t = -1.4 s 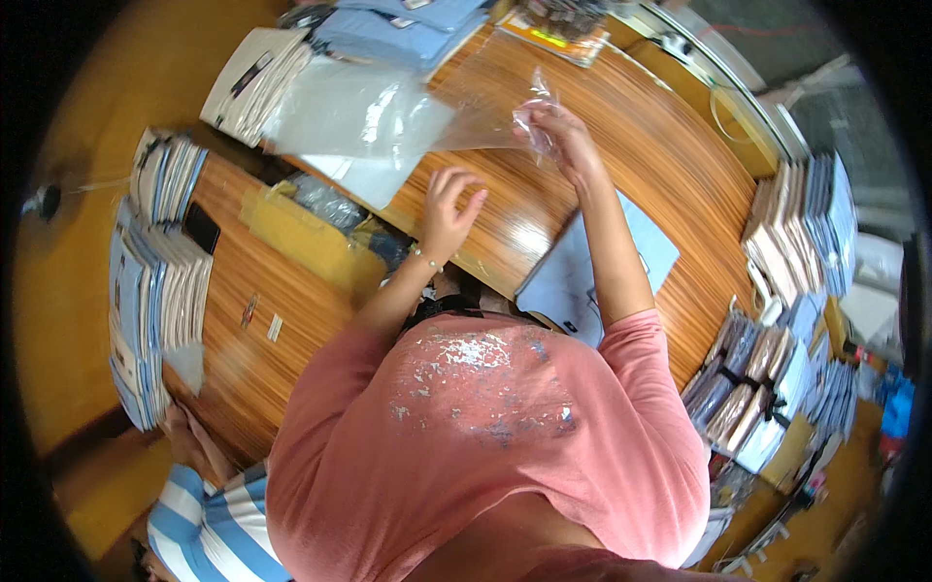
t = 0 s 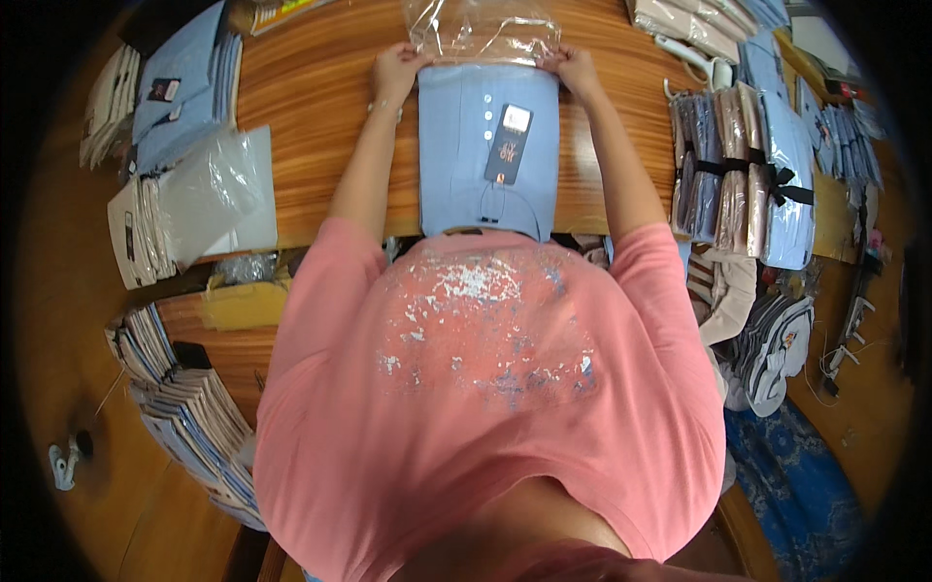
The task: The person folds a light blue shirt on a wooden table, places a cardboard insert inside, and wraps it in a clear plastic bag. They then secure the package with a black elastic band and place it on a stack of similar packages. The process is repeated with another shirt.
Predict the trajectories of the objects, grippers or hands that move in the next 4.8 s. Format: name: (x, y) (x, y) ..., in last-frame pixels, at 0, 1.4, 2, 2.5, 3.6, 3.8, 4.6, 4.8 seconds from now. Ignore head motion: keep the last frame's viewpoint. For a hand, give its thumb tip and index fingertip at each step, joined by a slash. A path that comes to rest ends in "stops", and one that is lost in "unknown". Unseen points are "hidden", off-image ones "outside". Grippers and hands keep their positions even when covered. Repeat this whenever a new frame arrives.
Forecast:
folded light blue shirt: (488, 150) (488, 150) (488, 150) (482, 150) (469, 66) (471, 68) (473, 87) (478, 90)
clear plastic bag: (482, 29) (492, 44) (487, 116) (483, 139) (468, 80) (473, 82) (484, 105) (484, 104)
left hand: (432, 56)/(425, 55) (441, 109)/(428, 74) (433, 207)/(430, 184) (430, 219)/(426, 210) (485, 187)/(484, 154) (483, 160)/(473, 125) (491, 222)/(502, 185) (482, 211)/(493, 158)
right hand: (538, 62)/(541, 51) (550, 107)/(550, 106) (542, 210)/(542, 203) (545, 216)/(545, 219) (498, 142)/(500, 139) (518, 135)/(521, 122) (513, 142)/(507, 124) (511, 144)/(501, 130)

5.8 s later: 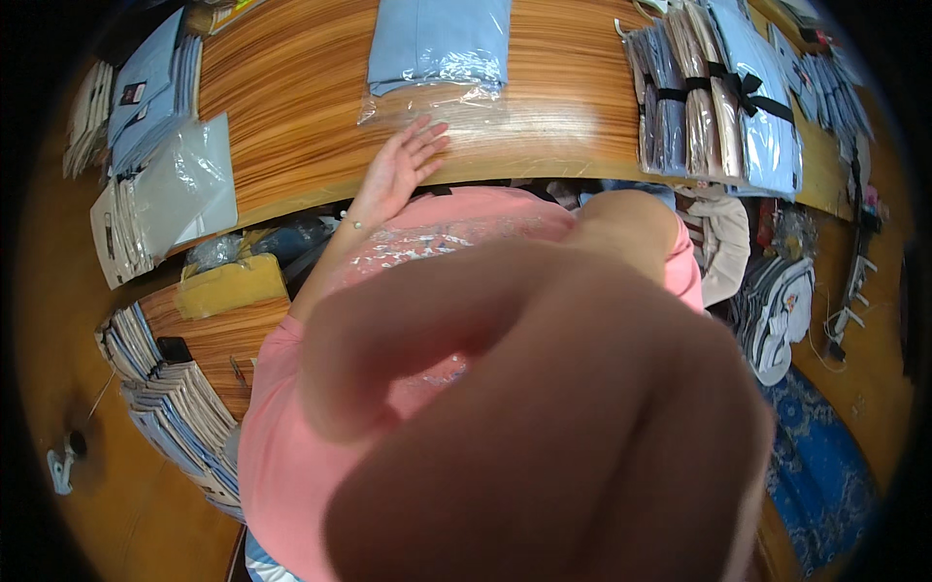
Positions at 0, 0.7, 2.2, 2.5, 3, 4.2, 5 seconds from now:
left hand: (412, 123)/(434, 116) (435, 121)/(440, 110) (438, 140)/(437, 106) (444, 80)/(466, 62) (447, 97)/(471, 69) (439, 93)/(464, 67) (410, 102)/(429, 84)
right hand: (325, 549)/(267, 500) (456, 83)/(455, 74) (450, 74)/(445, 53) (404, 120)/(398, 107) (394, 125)/(392, 118) (453, 128)/(452, 117) (512, 107)/(505, 91)

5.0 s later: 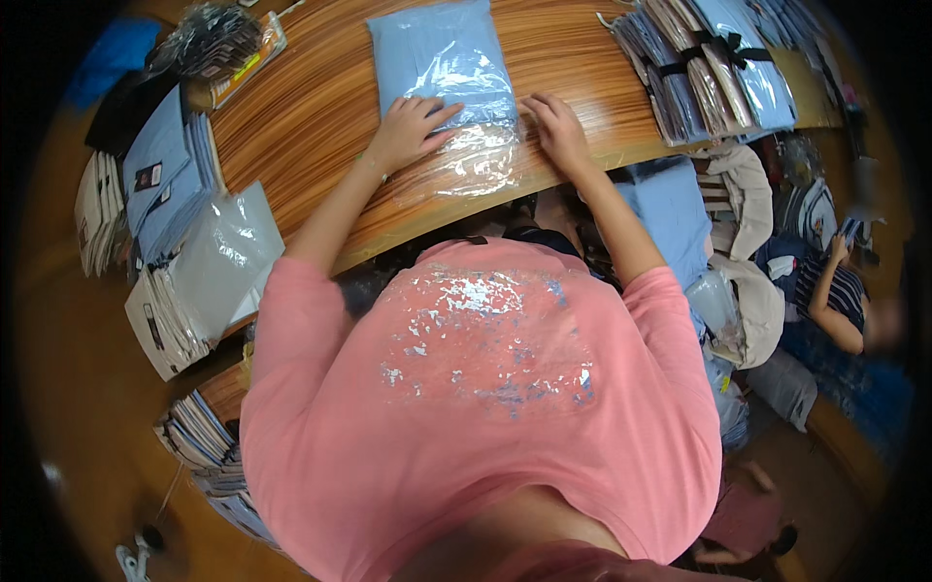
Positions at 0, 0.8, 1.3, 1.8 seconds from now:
clear plastic bag: (449, 90) (435, 102) (431, 76) (433, 72)
left hand: (443, 137)/(455, 116) (385, 172)/(387, 159) (377, 107)/(380, 112) (372, 88)/(374, 93)
right hand: (538, 118)/(528, 105) (504, 152)/(503, 142) (497, 84)/(497, 93) (497, 84)/(500, 88)

